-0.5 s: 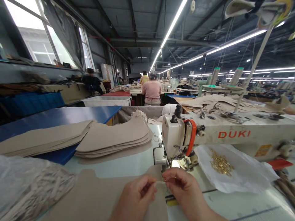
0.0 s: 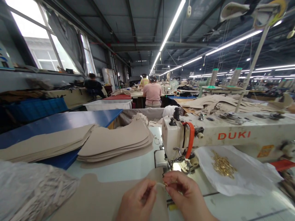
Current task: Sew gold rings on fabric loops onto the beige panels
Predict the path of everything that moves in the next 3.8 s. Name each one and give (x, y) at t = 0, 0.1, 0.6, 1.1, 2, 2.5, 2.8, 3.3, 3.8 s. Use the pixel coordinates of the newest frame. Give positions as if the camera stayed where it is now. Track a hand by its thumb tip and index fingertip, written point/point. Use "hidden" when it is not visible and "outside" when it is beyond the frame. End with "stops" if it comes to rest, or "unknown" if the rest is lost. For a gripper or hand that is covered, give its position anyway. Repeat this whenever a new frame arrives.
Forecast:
small beige fabric loop strip: (159, 184) (160, 185) (164, 188) (163, 189) (158, 189) (159, 199) (158, 197) (162, 191) (161, 191)
small gold ring: (165, 185) (165, 186) (167, 184) (168, 186) (163, 190) (160, 193) (158, 194) (159, 191) (158, 191)
left hand: (155, 188)/(158, 195) (155, 188)/(158, 194) (156, 195)/(162, 199) (159, 196)/(161, 204) (159, 178)/(157, 188) (162, 197)/(157, 195) (155, 199)/(155, 197) (161, 195)/(155, 195) (159, 194)/(156, 193)
right hand: (167, 190)/(163, 182) (166, 191)/(163, 183) (170, 189)/(165, 183) (170, 188)/(166, 186) (164, 190)/(164, 190) (161, 194)/(162, 197) (162, 207)/(163, 203) (164, 192)/(167, 197) (164, 193)/(164, 191)

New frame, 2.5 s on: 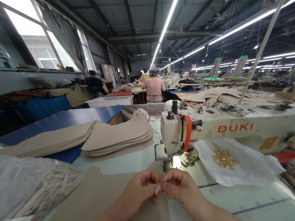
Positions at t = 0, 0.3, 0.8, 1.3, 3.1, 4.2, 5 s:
beige fabric panel: (106, 195) (106, 195) (106, 195) (106, 195) (123, 217) (126, 204) (129, 188)
small beige fabric loop strip: (158, 189) (157, 187) (161, 182) (160, 182) (166, 169) (166, 172) (165, 176)
left hand: (161, 188)/(157, 185) (154, 189)/(155, 187) (160, 186)/(154, 186) (158, 184)/(155, 184) (162, 175)/(166, 182) (162, 176)/(166, 182) (166, 174)/(167, 181)
right hand: (159, 185)/(161, 187) (161, 196)/(162, 193) (163, 183)/(166, 188) (163, 184)/(163, 182) (167, 174)/(168, 180) (181, 193)/(178, 191) (167, 202)/(168, 201)

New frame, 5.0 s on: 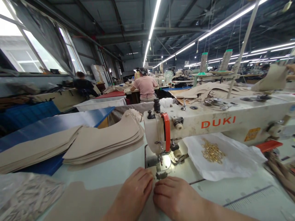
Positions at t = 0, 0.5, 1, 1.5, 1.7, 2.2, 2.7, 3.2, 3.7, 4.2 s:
beige fabric panel: (99, 203) (99, 205) (101, 205) (97, 209) (95, 211) (114, 190) (114, 185) (114, 185) (112, 186) (114, 179)
small beige fabric loop strip: (153, 179) (154, 179) (154, 179) (154, 177) (153, 178) (162, 163) (161, 160) (162, 161) hidden hidden
left hand: (153, 177)/(155, 184) (155, 179)/(155, 184) (155, 180)/(156, 183) (151, 179)/(156, 184) (150, 180)/(156, 183) (160, 165)/(165, 168) (159, 161)/(164, 164) (158, 163)/(163, 164) (156, 169)/(162, 163) (156, 167)/(162, 162)
right hand: (154, 207)/(157, 205) (155, 207)/(157, 206) (155, 207)/(158, 206) (156, 198)/(154, 195) (156, 199)/(154, 195) (165, 181)/(165, 178) (166, 177)/(163, 174) (164, 178)/(162, 175) (164, 184)/(166, 183) (164, 181)/(166, 181)

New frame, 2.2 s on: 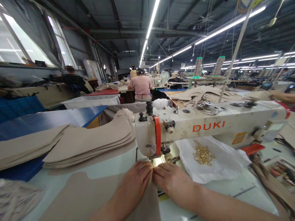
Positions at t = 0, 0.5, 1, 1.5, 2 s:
beige fabric panel: (99, 196) (100, 191) (100, 192) (97, 192) (100, 185)
left hand: (151, 168)/(156, 171) (150, 164)/(155, 167) (149, 166)/(154, 167) (147, 173)/(153, 166) (147, 171)/(153, 165)

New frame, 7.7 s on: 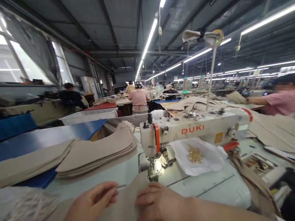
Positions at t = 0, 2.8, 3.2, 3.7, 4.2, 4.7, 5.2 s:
beige fabric panel: (121, 204) (89, 212) stops
small beige fabric loop strip: hidden hidden (137, 185) (140, 185) (140, 181) (142, 180) (142, 187)
small gold ring: hidden (180, 157) (157, 175) (149, 178) (142, 178) (144, 176) (143, 183)
left hand: (122, 187)/(122, 187) (140, 182)/(139, 185) (139, 185)/(139, 189) (144, 182)/(140, 187) (144, 178)/(138, 185) (141, 183)/(140, 186) (142, 188)/(140, 195)
right hand: outside (177, 161)/(178, 163) (158, 176)/(161, 174) (150, 177)/(153, 177) (141, 181)/(143, 182) (145, 181)/(144, 183) (147, 188)/(143, 190)

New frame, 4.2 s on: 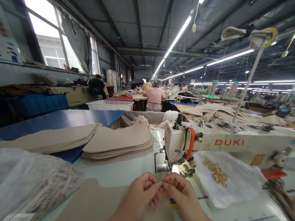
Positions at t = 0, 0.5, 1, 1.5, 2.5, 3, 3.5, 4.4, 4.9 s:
small beige fabric loop strip: (160, 184) (163, 184) (164, 192) (161, 191) (157, 191) (163, 193) (161, 193) (163, 190) (164, 191)
small gold ring: (164, 181) (165, 179) (166, 187) (162, 190) (162, 190) (158, 198) (158, 194) (160, 191) (160, 191)
left hand: (165, 181)/(157, 187) (164, 187)/(160, 189) (164, 193)/(160, 199) (165, 192)/(158, 193) (164, 190)/(158, 191) (157, 201)/(156, 197) (159, 198)/(155, 195) (158, 195)/(157, 191) (159, 193)/(159, 192)
right hand: (164, 185)/(163, 186) (167, 185)/(165, 187) (169, 194)/(166, 196) (162, 190)/(167, 190) (163, 189)/(163, 191) (155, 206)/(162, 194) (163, 196)/(167, 202) (163, 193)/(164, 194) (169, 196)/(167, 201)

